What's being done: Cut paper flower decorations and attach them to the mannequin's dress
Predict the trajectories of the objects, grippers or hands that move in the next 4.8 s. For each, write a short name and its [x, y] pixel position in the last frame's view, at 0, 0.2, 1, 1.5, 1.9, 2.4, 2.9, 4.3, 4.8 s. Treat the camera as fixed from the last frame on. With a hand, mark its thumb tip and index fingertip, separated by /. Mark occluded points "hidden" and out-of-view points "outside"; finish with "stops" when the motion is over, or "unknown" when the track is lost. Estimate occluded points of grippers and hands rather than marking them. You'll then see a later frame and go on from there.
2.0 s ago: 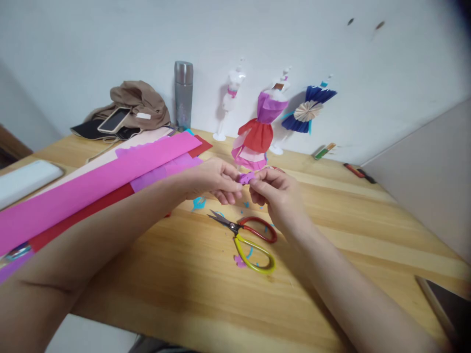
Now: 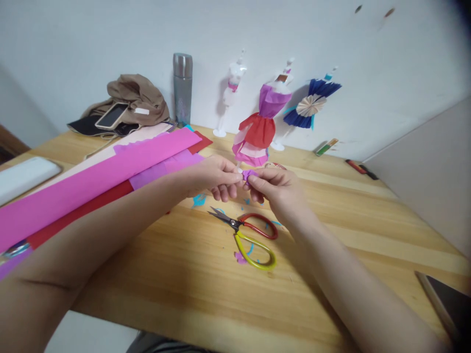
left hand: [242, 179]/[241, 189] [240, 176]/[237, 188] [243, 181]/[251, 188] [246, 184]/[241, 198] [237, 179]/[234, 188] [242, 175]/[236, 188] [242, 179]/[239, 184] [243, 179]/[239, 185] [245, 183]/[248, 184]
right hand: [242, 178]/[246, 186] [240, 181]/[244, 191] [239, 184]/[243, 196] [237, 185]/[244, 195] [247, 174]/[254, 190] [243, 176]/[251, 188] [246, 174]/[251, 187] stops

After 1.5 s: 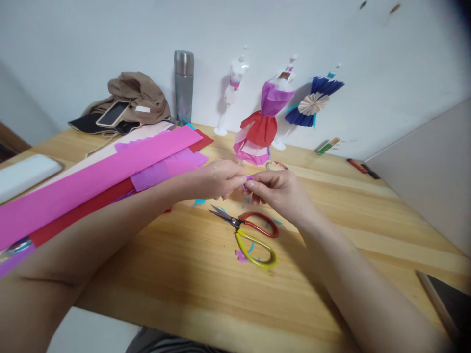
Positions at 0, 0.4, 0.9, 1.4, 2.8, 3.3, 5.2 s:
purple paper flower: [248, 180] [249, 177] [249, 176] [247, 176] [247, 175] [249, 178] [220, 197]
left hand: [247, 182]/[242, 196] [239, 178]/[236, 186] [244, 174]/[238, 186] [243, 177]/[240, 183] [245, 177]/[241, 183] [247, 182]/[249, 182] [224, 198]/[222, 202]
right hand: [239, 183]/[245, 194] [249, 172]/[256, 189] [245, 174]/[253, 186] [248, 172]/[253, 185] [251, 175]/[253, 183] [245, 174]/[253, 182] unknown

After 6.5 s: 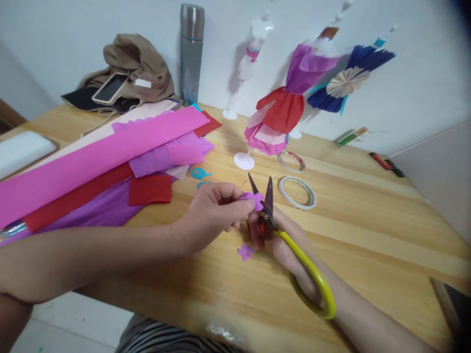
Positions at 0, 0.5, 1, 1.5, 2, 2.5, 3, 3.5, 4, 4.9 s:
left hand: [259, 206]/[251, 216] [257, 206]/[248, 219] [256, 207]/[246, 219] [258, 204]/[249, 214] [259, 206]/[247, 217] [261, 207]/[247, 218] [265, 216]/[249, 222] [266, 217]/[250, 225] [264, 216]/[249, 226] [258, 215]/[246, 224]

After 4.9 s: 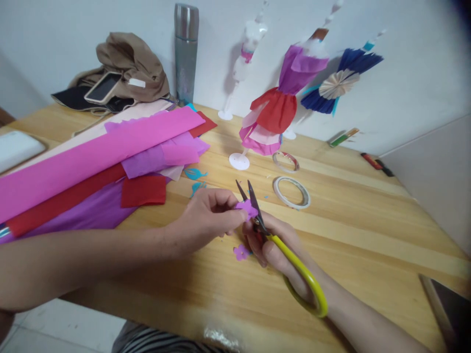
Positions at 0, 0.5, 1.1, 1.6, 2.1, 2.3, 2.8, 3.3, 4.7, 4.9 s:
purple paper flower: [247, 209] [246, 208] [240, 205] [237, 203] [235, 201] [235, 202] [242, 222] [245, 229] [242, 197] [242, 199]
scissors with red and yellow handles: [268, 235] [270, 235] [268, 236] [268, 238] [267, 239] [268, 235] [282, 213] [275, 214] [269, 232] [268, 232]
left hand: [251, 216]/[239, 225] [247, 215]/[232, 223] [242, 209]/[229, 214] [240, 205]/[231, 211] [238, 202]/[232, 209] [239, 203]/[230, 209] [244, 222]/[232, 225] [246, 223]/[232, 229] [238, 205]/[236, 216] [236, 205]/[234, 218]
right hand: [263, 246]/[247, 241] [265, 243]/[250, 243] [262, 244]/[251, 245] [260, 242]/[249, 246] [260, 240]/[248, 251] [262, 240]/[249, 246] [248, 219]/[259, 205] [241, 219]/[252, 211] [250, 241]/[247, 229] [251, 240]/[248, 232]

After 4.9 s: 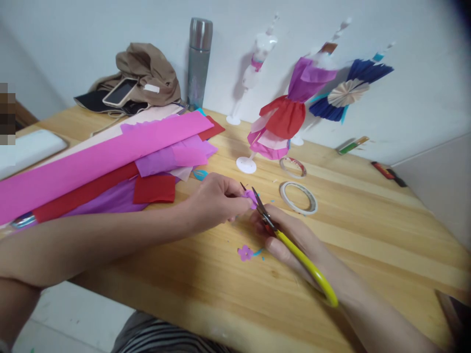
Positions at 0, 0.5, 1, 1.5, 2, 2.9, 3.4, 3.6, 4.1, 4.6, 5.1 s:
purple paper flower: [250, 199] [249, 200] [249, 203] [250, 206] [253, 206] [254, 208] [250, 206] [250, 207] [249, 208] stops
right hand: [259, 239]/[256, 232] [252, 237]/[252, 235] [256, 231]/[253, 231] [259, 230]/[256, 234] [262, 230]/[254, 234] [263, 231]/[256, 237] [264, 230]/[267, 241] [263, 232]/[259, 240] [268, 236]/[257, 238] [266, 238]/[253, 236] [261, 237]/[255, 237]

